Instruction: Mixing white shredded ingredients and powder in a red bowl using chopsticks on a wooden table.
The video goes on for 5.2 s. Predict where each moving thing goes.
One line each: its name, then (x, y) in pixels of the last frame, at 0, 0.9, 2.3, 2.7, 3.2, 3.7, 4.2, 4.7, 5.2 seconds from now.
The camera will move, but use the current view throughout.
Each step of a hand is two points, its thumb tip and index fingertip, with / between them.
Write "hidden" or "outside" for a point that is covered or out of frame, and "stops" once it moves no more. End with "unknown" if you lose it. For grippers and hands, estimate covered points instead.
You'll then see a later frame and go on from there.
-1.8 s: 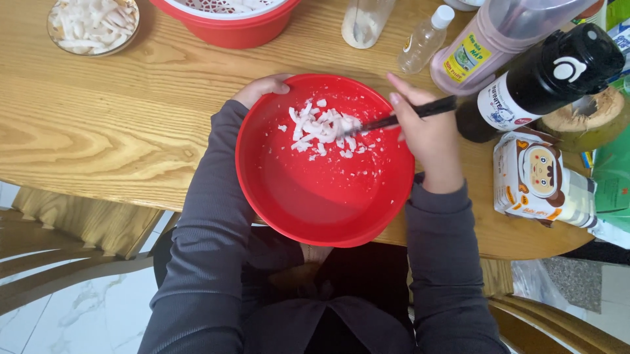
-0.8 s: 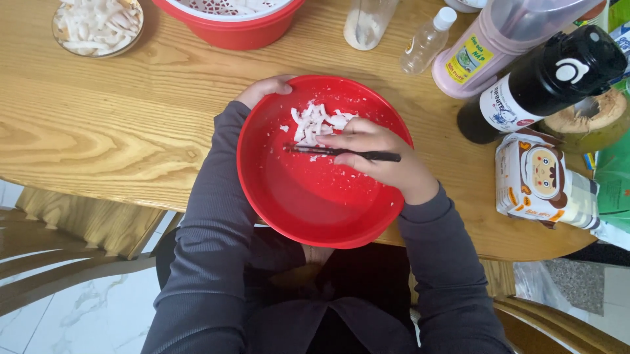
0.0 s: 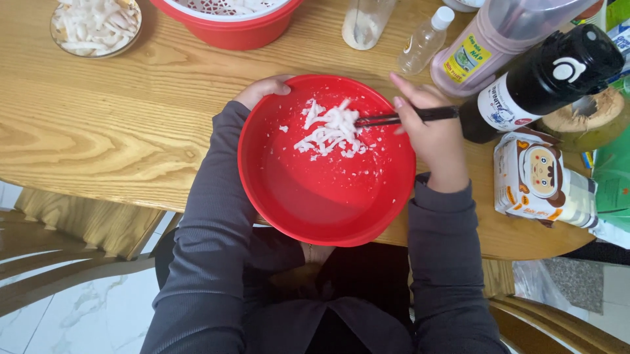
pair of black chopsticks: (402, 118) (354, 147) (404, 114) (377, 119) (394, 120) (386, 121) (393, 134) (387, 131) (401, 131)
right hand: (400, 105)/(392, 79) (352, 138)/(342, 109) (405, 93)/(403, 71) (373, 110)/(370, 84) (392, 108)/(390, 101) (378, 109)/(380, 115) (381, 129)/(382, 130) (369, 125)/(367, 124) (391, 122)/(384, 117)

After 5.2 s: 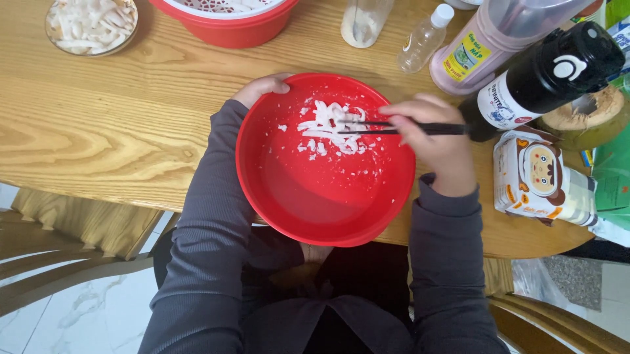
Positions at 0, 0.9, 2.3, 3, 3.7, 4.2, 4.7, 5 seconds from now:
pair of black chopsticks: (402, 128) (388, 112) (364, 130) (378, 126) (385, 121) (358, 129) (332, 141) (346, 128)
right hand: (392, 119)/(385, 113) (389, 99)/(383, 82) (360, 114)/(365, 131) (367, 119)/(379, 131) (377, 113)/(384, 123) (349, 129)/(353, 130) (329, 152)/(324, 145) (340, 133)/(341, 128)

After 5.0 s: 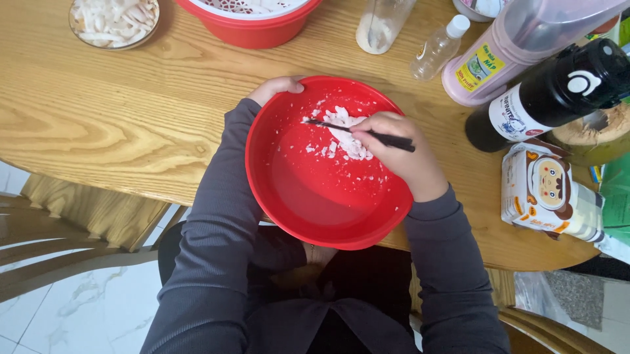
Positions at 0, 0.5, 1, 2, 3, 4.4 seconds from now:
pair of black chopsticks: (359, 133) (374, 124) (450, 122) (416, 122) (433, 120) (449, 119)
right hand: (353, 137)/(354, 133) (371, 116)/(368, 119) (461, 94)/(444, 111) (426, 97)/(414, 113) (440, 96)/(426, 111) (474, 95)/(465, 73)

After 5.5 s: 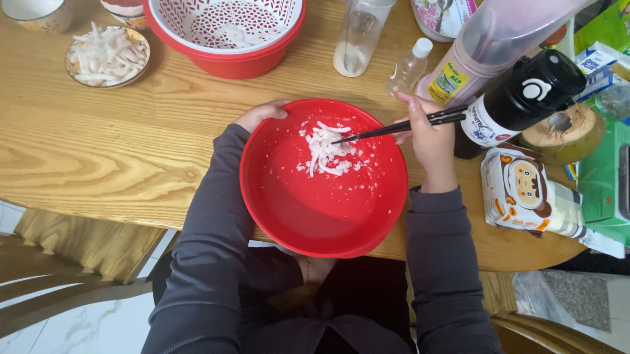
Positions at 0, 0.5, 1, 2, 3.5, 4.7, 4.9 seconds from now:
pair of black chopsticks: (400, 128) (380, 137) (398, 128) (367, 148) (399, 147) (373, 139) (370, 137)
clump of white shredded strips: (329, 148) (329, 150) (330, 151) (329, 152) (334, 152) (327, 161) (326, 161)
right hand: (415, 102)/(403, 92) (380, 123)/(368, 110) (401, 118)/(393, 103) (372, 135)/(364, 130) (410, 113)/(398, 102) (380, 122)/(369, 106) (377, 118)/(363, 105)

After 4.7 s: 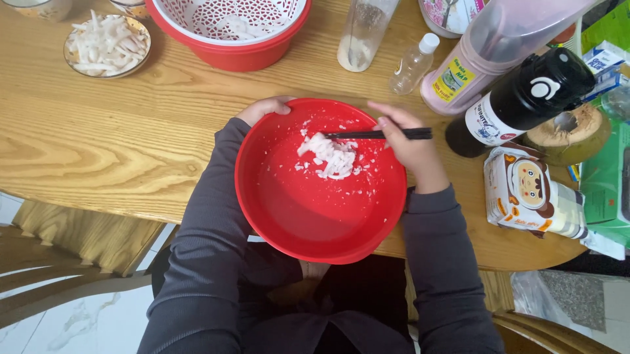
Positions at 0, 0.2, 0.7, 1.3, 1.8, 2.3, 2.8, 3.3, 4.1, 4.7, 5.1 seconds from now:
pair of black chopsticks: (377, 135) (374, 133) (366, 132) (365, 132) (378, 150) (358, 141) (381, 152) (365, 150) (367, 147) stops
left hand: (293, 113)/(309, 102) (293, 112)/(309, 101) (293, 112)/(310, 101) (292, 113)/(309, 101) (291, 111)/(309, 99) (292, 111)/(309, 100) (294, 114)/(310, 102) (297, 99)/(305, 103) stops
right hand: (385, 118)/(374, 101) (383, 114)/(368, 100) (379, 114)/(366, 100) (373, 121)/(366, 110) (381, 127)/(379, 146) (359, 143)/(366, 141) (394, 118)/(386, 140) (377, 114)/(372, 133) (381, 113)/(372, 134) stops

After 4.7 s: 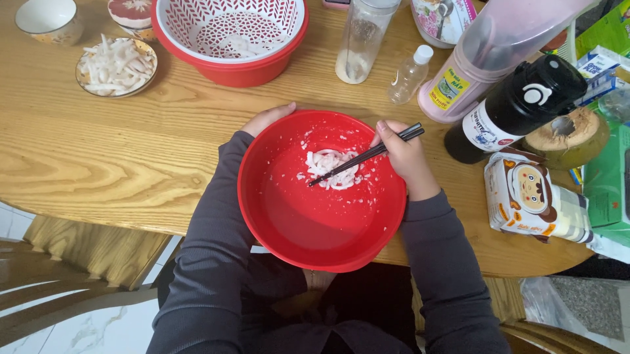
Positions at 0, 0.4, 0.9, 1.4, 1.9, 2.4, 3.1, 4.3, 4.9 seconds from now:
pair of black chopsticks: (365, 156) (364, 153) (361, 148) (363, 142) (394, 139) (390, 144) (412, 143) (392, 144) (370, 148)
right hand: (378, 122)/(370, 143) (379, 122)/(371, 141) (375, 124)/(366, 136) (374, 124)/(366, 132) (412, 115)/(400, 113) (405, 123)/(394, 113) (430, 114)/(420, 103) (407, 114)/(398, 97) (379, 117)/(375, 100)

